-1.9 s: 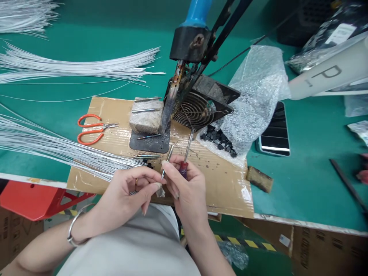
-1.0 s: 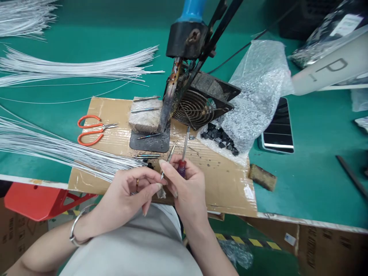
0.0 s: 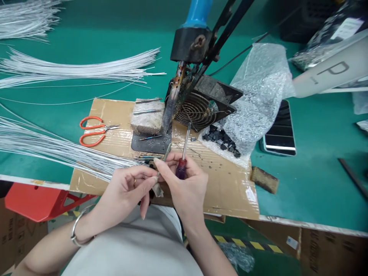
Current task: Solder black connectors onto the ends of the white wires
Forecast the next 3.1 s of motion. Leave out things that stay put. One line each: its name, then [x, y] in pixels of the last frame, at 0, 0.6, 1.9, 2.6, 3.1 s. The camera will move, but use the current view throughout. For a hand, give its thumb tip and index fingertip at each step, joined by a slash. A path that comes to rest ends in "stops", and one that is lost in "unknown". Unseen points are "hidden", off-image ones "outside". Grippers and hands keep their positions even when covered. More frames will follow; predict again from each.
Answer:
screwdriver with blue and red handle: [183, 160] [177, 157] [207, 157] [213, 145] [214, 145]
silver soldering tip: [165, 158] [159, 150] [163, 143] stops
small grey scrap of cloth: [158, 190] [152, 182] [161, 158] stops
left hand: [160, 178]/[163, 182] [156, 171]/[157, 175] [162, 144]/[166, 149] stops
right hand: [156, 158]/[164, 162] [151, 153]/[157, 155] [195, 153]/[196, 149] [197, 144]/[203, 148] [204, 143]/[204, 146]

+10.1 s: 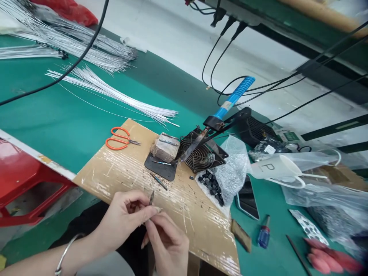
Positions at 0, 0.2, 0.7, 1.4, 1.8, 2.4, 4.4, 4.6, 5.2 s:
flat metal file: [300, 257] [300, 257] [300, 257] [300, 257] [300, 257] [300, 257] outside [163, 248] [165, 244]
grey soldering tip: [152, 201] [151, 202] [151, 201] [147, 203] [142, 175] [136, 169] stops
blue-tinted soldering tip: [159, 181] [159, 181] [159, 181] [159, 181] [157, 180] [159, 207] [144, 227] [145, 228] [150, 227]
left hand: [160, 207]/[147, 220] [158, 208]/[145, 220] [156, 206]/[144, 227] [151, 205]/[149, 225] [136, 178]/[139, 175] [157, 220]/[149, 230] [147, 234]/[138, 251] [148, 234]/[135, 253] [148, 226]/[134, 261]
right hand: [147, 218]/[141, 222] [145, 218]/[139, 222] [142, 221]/[142, 226] [150, 219]/[146, 222] [164, 184]/[160, 185] [155, 209]/[155, 213] outside/[199, 262] [172, 273]/[169, 249] [177, 271]/[170, 246]

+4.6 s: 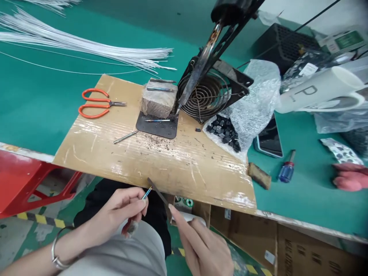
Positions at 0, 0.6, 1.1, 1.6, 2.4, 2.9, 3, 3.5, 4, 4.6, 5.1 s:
flat metal file: [169, 207] [171, 201] [167, 194] [164, 191] [168, 203] [163, 189] [166, 199] [168, 196] [164, 188] [167, 195] [166, 196]
blue-tinted soldering tip: [147, 193] [152, 190] [153, 190] [154, 191] stops
left hand: [150, 199]/[141, 217] [150, 190]/[142, 223] [149, 192]/[142, 221] [148, 198]/[144, 219] [150, 197]/[150, 214] [150, 196]/[146, 211] [150, 196]/[147, 210] [151, 196]/[144, 210] [150, 196]/[146, 212] [149, 198]/[150, 212] [146, 204]/[154, 206]
right hand: [183, 225]/[175, 207] [189, 221]/[177, 204] [182, 215]/[174, 200] [182, 215]/[174, 198] [179, 214]/[172, 198] [181, 214]/[167, 199] [180, 215]/[169, 198] [181, 213]/[173, 199] [176, 206]/[166, 191] [179, 214]/[173, 200] [179, 215]/[166, 204]

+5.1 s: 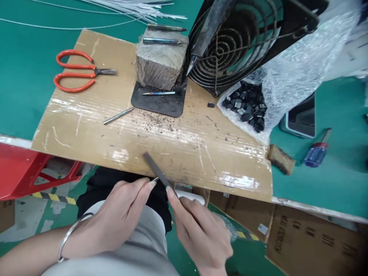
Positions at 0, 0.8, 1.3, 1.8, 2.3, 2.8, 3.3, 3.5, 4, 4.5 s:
flat metal file: [167, 186] [174, 199] [169, 183] [168, 192] [170, 187] [166, 184] [172, 195] [166, 182] [165, 177] [164, 176]
left hand: [145, 192]/[154, 192] [150, 185]/[148, 202] [150, 187]/[146, 204] [148, 184]/[147, 199] [150, 183]/[143, 202] [146, 184]/[140, 203] [147, 184]/[144, 201] [147, 183]/[142, 200] [147, 185]/[141, 204] [146, 184]/[143, 202]
right hand: [183, 203]/[168, 192] [183, 204]/[173, 189] [184, 202]/[178, 193] [180, 203]/[171, 189] [183, 202]/[168, 191] [182, 202]/[167, 192] [182, 202]/[173, 190] [183, 201]/[171, 186] [178, 189]/[166, 175] [180, 198]/[165, 188]

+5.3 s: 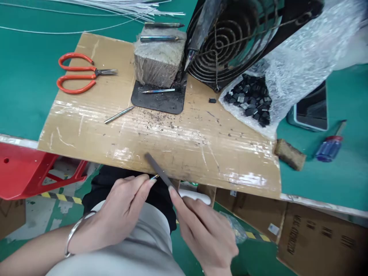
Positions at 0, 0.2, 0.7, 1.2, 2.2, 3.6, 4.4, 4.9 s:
flat metal file: [170, 186] [170, 180] [169, 184] [174, 192] [175, 195] [172, 170] [167, 175] [173, 191]
right hand: [184, 199]/[169, 189] [185, 196]/[169, 186] [185, 200]/[169, 186] [184, 198]/[174, 186] [187, 201]/[177, 189] [186, 189]/[174, 176] [178, 193]/[171, 180] [190, 206]/[174, 195]

